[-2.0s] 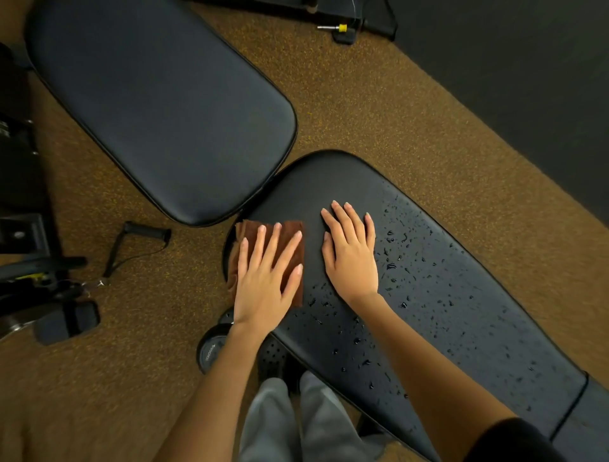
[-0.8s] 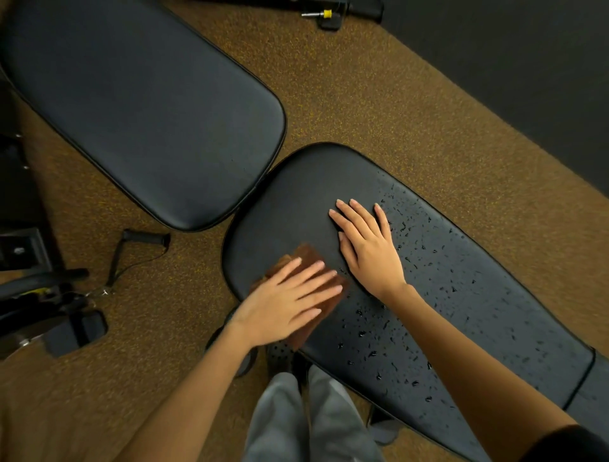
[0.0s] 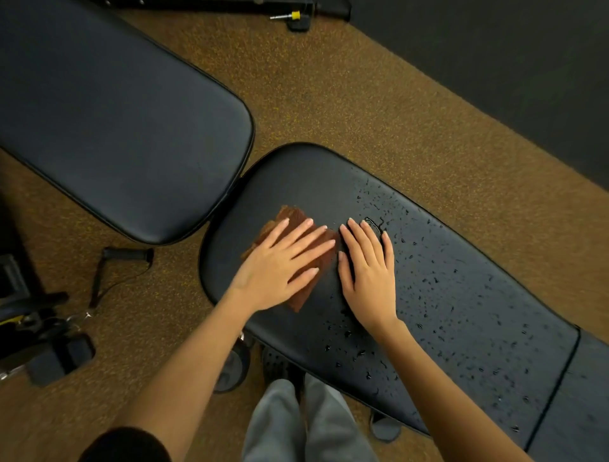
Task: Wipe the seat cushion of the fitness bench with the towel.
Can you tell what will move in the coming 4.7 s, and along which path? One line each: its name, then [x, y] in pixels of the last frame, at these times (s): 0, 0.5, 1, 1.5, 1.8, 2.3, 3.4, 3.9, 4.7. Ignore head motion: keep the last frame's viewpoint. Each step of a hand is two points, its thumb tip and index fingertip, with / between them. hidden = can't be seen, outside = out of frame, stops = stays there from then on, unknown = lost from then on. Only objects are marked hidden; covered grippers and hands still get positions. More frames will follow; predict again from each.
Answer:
folded brown towel: [290, 257] [307, 255] [311, 223] [309, 235] [360, 266] [366, 267] [356, 201] [377, 218] [359, 252]
left hand: [313, 267]/[327, 238] [333, 271]/[346, 238] [345, 227]/[347, 196] [344, 239]/[341, 208] [393, 282]/[409, 254] [322, 225]/[328, 211] [324, 209]/[310, 176] [321, 220]/[317, 189] [309, 239]/[317, 211]
right hand: [344, 252]/[347, 225] [361, 260]/[371, 232] [362, 259]/[371, 231] [374, 257]/[381, 232] [419, 256]/[421, 234] [347, 247]/[349, 227] [333, 189]/[342, 158] [353, 193]/[376, 172] [324, 253]/[337, 217]

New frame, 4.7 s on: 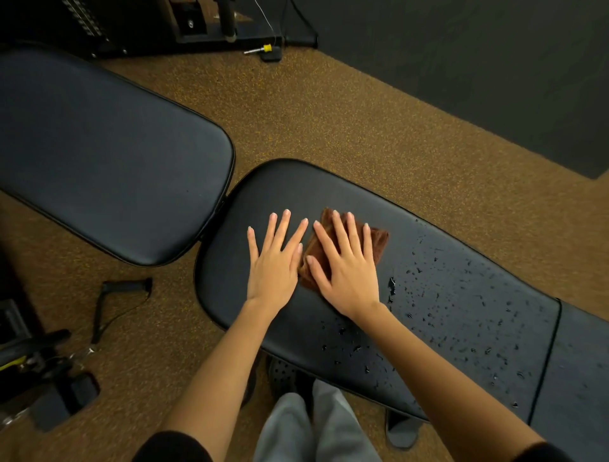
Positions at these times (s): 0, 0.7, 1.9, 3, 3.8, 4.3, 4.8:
folded brown towel: [344, 252] [353, 239] [326, 317] [315, 344] [319, 343] [332, 355] [332, 348]
left hand: [296, 246]/[301, 220] [296, 250]/[301, 221] [287, 264]/[298, 232] [288, 274]/[296, 242] [288, 274]/[295, 242] [299, 292]/[293, 266] [357, 344]/[323, 302]
right hand: [311, 257]/[320, 223] [328, 228]/[341, 197] [295, 336]/[291, 296] [293, 373]/[279, 334] [302, 374]/[283, 334] [342, 296]/[326, 283] [371, 247]/[373, 224]

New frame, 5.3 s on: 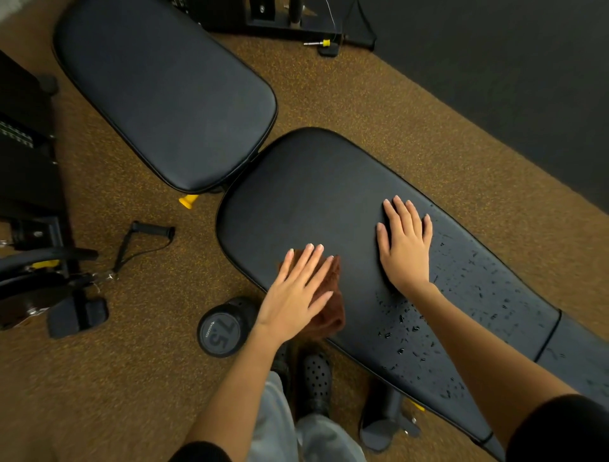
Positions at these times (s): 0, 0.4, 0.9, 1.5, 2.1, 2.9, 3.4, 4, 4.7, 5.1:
folded brown towel: [311, 293] [318, 300] [314, 274] [344, 289] [374, 283] [413, 300] [414, 301] [437, 265] [430, 238] [441, 250]
left hand: [328, 290]/[325, 256] [338, 296]/[329, 262] [331, 259]/[326, 228] [368, 303]/[369, 275] [396, 289]/[394, 254] [441, 308]/[440, 274] [377, 251]/[381, 222] [377, 252]/[380, 222] [374, 255]/[377, 226] [378, 254]/[374, 222]
right hand: [383, 224]/[389, 202] [383, 224]/[390, 203] [393, 234]/[396, 212] [407, 245]/[410, 222] [444, 264]/[447, 240] [479, 271]/[476, 249] [379, 311]/[401, 273] [400, 260]/[430, 232] [404, 226]/[425, 203] [416, 247]/[431, 217]

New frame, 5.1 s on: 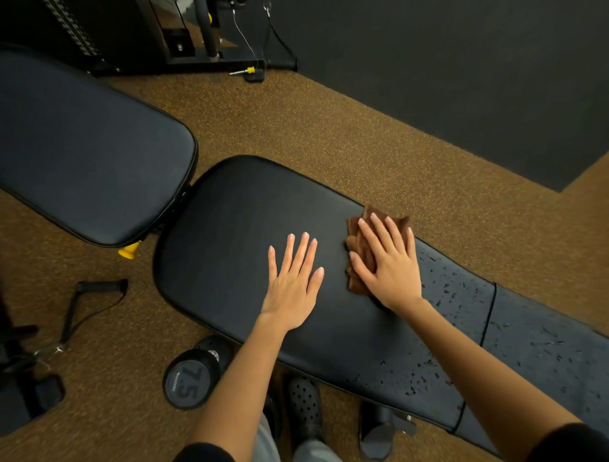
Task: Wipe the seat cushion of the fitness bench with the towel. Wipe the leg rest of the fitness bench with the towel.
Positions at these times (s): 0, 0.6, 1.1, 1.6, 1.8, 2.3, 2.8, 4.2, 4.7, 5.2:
folded brown towel: [379, 251] [362, 253] [362, 289] [369, 293] [355, 330] [368, 265] [349, 320] [366, 326] [336, 303] [398, 363]
left hand: [319, 269]/[312, 237] [325, 270]/[313, 237] [324, 269]/[313, 238] [328, 275]/[315, 245] [327, 282]/[316, 251] [325, 283]/[316, 253] [327, 289]/[318, 257] [391, 354]/[397, 318] [367, 323]/[335, 281] [418, 398]/[428, 358]
right hand: [355, 253]/[365, 221] [344, 261]/[344, 228] [342, 300]/[343, 263] [340, 297]/[350, 261] [334, 345]/[331, 305] [340, 268]/[353, 234] [323, 331]/[329, 289] [450, 337]/[449, 316] [454, 336]/[451, 315] [478, 317]/[473, 299]

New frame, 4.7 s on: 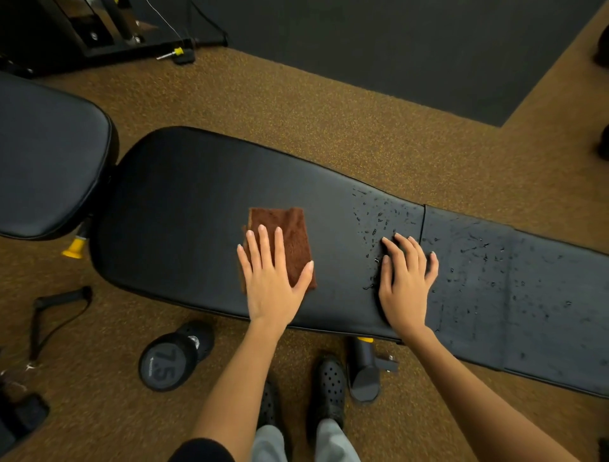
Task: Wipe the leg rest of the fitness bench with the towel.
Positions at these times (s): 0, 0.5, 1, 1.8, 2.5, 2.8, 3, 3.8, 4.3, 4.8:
folded brown towel: [279, 251] [345, 293] [359, 235] [366, 215] [367, 214] [352, 229] [356, 214] [341, 258] [363, 223] [374, 211]
left hand: [309, 262]/[275, 231] [366, 320]/[370, 282] [380, 245]/[374, 215] [387, 219]/[381, 199] [393, 216]/[387, 195] [370, 235]/[366, 211] [380, 211]/[375, 185] [362, 267]/[351, 242] [382, 231]/[374, 204] [401, 209]/[392, 193]
right hand: [390, 257]/[388, 241] [410, 236]/[406, 222] [413, 237]/[412, 219] [412, 236]/[419, 217] [413, 236]/[421, 215] [416, 235]/[421, 216] [417, 236]/[423, 216] [414, 236]/[420, 216] [424, 234]/[423, 218] [423, 233]/[422, 218]

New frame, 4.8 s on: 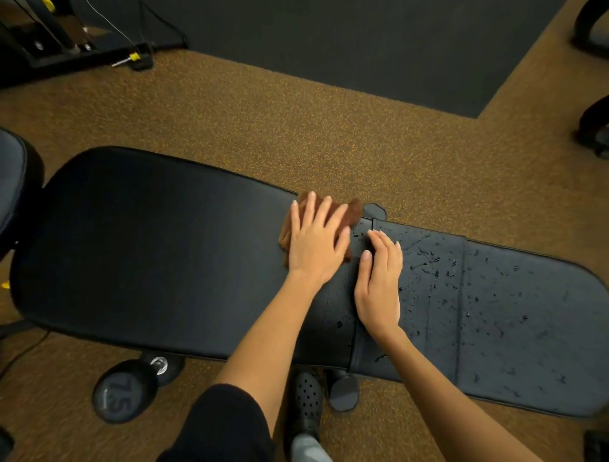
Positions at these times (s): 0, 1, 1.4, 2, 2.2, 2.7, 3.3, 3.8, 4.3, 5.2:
folded brown towel: [320, 229] [321, 232] [319, 238] [314, 265] [311, 279] [307, 261] [344, 246] [303, 246] [296, 318] [326, 336]
left hand: [346, 227]/[341, 208] [285, 246]/[281, 250] [298, 287]/[295, 256] [282, 250]/[289, 248] [283, 224]/[290, 224] [333, 267]/[322, 232] [367, 251]/[362, 221] [328, 247]/[320, 216] [314, 339]/[320, 301] [347, 358]/[349, 317]
right hand: [369, 253]/[371, 234] [355, 260]/[355, 258] [350, 276]/[342, 252] [346, 261]/[337, 262] [344, 249]/[335, 254] [394, 240]/[392, 229] [396, 244]/[398, 230] stops

